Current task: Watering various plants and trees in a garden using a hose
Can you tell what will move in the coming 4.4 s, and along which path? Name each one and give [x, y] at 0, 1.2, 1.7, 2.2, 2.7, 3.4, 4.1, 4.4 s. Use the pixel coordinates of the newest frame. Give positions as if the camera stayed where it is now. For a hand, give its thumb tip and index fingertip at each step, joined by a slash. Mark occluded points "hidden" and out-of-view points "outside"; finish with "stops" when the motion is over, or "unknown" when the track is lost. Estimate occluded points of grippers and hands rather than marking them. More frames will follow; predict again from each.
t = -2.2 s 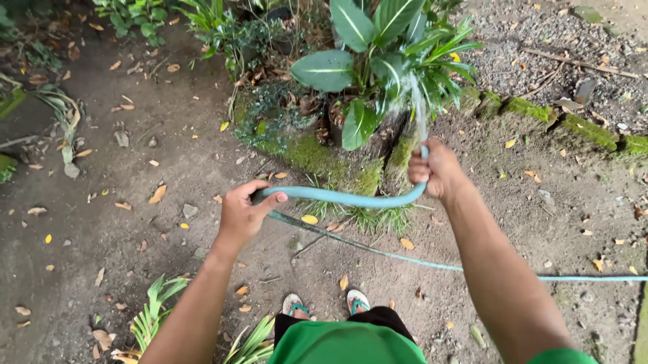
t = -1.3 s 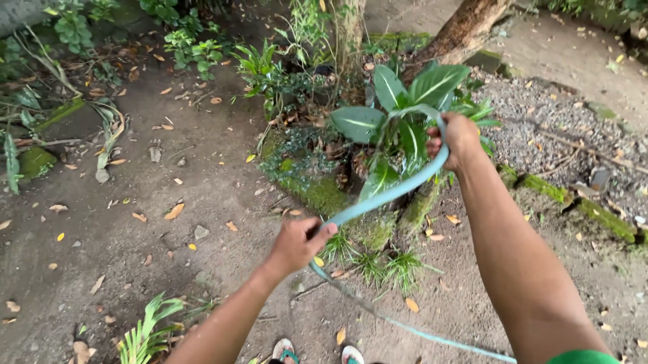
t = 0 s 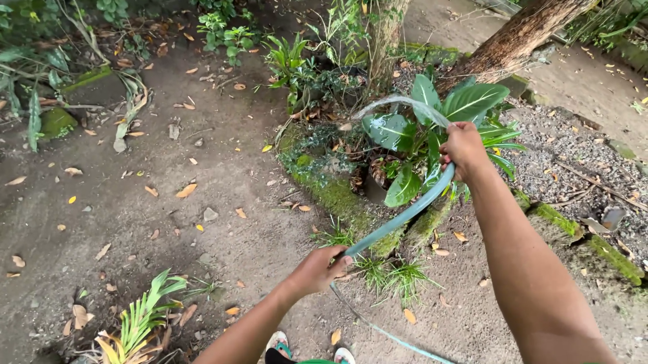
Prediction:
light blue garden hose: [407, 215] [388, 231] [367, 224] [359, 216] [349, 209] [400, 219] [419, 231] [420, 235]
left hand: [348, 267]/[350, 263] [422, 137]/[421, 138] [422, 140]/[421, 129] [386, 122]/[382, 115] [372, 110]/[368, 108] [355, 122]/[354, 123] [351, 150]/[352, 151] [349, 160]/[350, 160]
right hand: [452, 127]/[451, 128] [427, 138]/[418, 133] [407, 140]/[409, 137] [348, 270]/[356, 241] [339, 261]/[340, 263] [448, 264]/[452, 264] [526, 254]/[503, 275] [527, 258]/[504, 279]

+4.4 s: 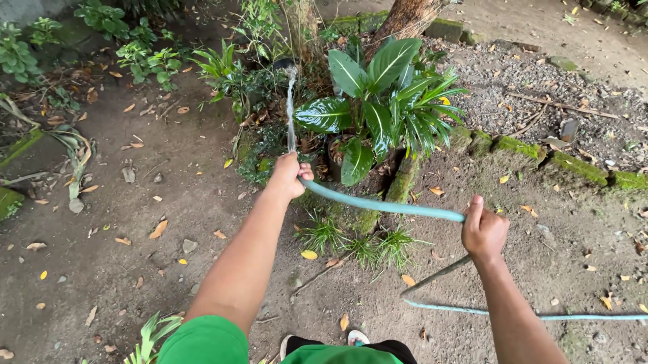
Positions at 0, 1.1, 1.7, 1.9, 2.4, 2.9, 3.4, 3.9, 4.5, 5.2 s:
light blue garden hose: [377, 205] [377, 228] [377, 224] [377, 223] [375, 222] [360, 207] [319, 163] [308, 145] [324, 147] [326, 148]
left hand: [292, 153]/[294, 153] [299, 192]/[305, 196] [298, 188]/[303, 194] [300, 186]/[304, 191] [294, 186]/[300, 190] [272, 175]/[280, 179] [223, 145]/[230, 148] [208, 134]/[214, 131] [228, 135]/[234, 128] [229, 134]/[231, 127]
right hand: [474, 197]/[461, 223] [474, 213]/[462, 237] [473, 205]/[460, 228] [474, 204]/[461, 229] [468, 202]/[457, 228] [452, 181]/[448, 208] [411, 115]/[417, 149] [398, 93]/[402, 131] [416, 98]/[418, 137] [416, 102]/[416, 138]

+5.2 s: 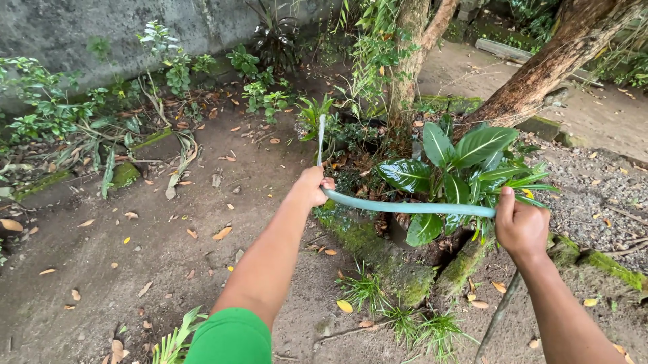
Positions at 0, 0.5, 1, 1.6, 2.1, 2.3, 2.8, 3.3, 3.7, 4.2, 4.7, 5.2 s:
light blue garden hose: [403, 207] [408, 210] [447, 243] [478, 215] [483, 162] [499, 135] [530, 80] [536, 60] stops
left hand: [322, 172]/[323, 167] [324, 172]/[327, 169] [373, 199]/[377, 196] [398, 126]/[401, 127] [398, 55]/[403, 55] [409, 15]/[413, 13] outside outside outside stops
right hand: [505, 189]/[497, 223] [510, 196]/[503, 231] [571, 234]/[560, 259] [617, 240]/[595, 270] [623, 191]/[586, 218] outside/[605, 211] outside/[638, 165] outside/[644, 155] outside/[644, 159] outside/[642, 160] outside/[640, 161] outside/[635, 158]

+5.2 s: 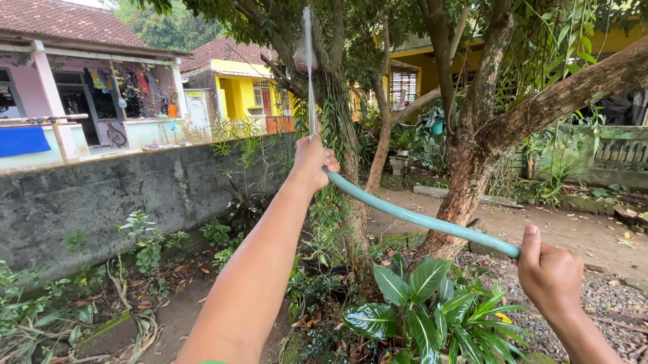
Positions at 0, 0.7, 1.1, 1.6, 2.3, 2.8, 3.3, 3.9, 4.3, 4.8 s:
light blue garden hose: [415, 217] [415, 215] [415, 212] [417, 211] [418, 208] [418, 209] [431, 217] stops
left hand: [317, 142]/[319, 136] [317, 137]/[319, 134] [317, 137]/[320, 132] [319, 135]/[323, 131] [322, 133]/[327, 130] [325, 134]/[327, 130] [338, 148]/[340, 143] stops
right hand: [526, 230]/[520, 275] [527, 226]/[521, 276] [527, 222]/[519, 269] [526, 221]/[516, 265] [528, 218]/[515, 260] [527, 219]/[517, 262] [545, 229]/[541, 275] [549, 232]/[542, 278] stops

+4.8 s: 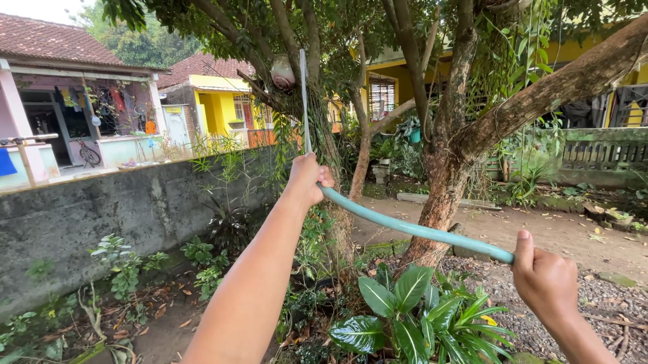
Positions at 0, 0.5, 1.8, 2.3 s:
light blue garden hose: [410, 229] [413, 239] [370, 325] outside
left hand: [312, 158]/[314, 154] [318, 190]/[316, 187] [270, 283]/[276, 275] [266, 353]/[271, 345]
right hand: [519, 235]/[518, 283] [521, 243]/[519, 287] [465, 301]/[472, 345] [446, 332]/outside

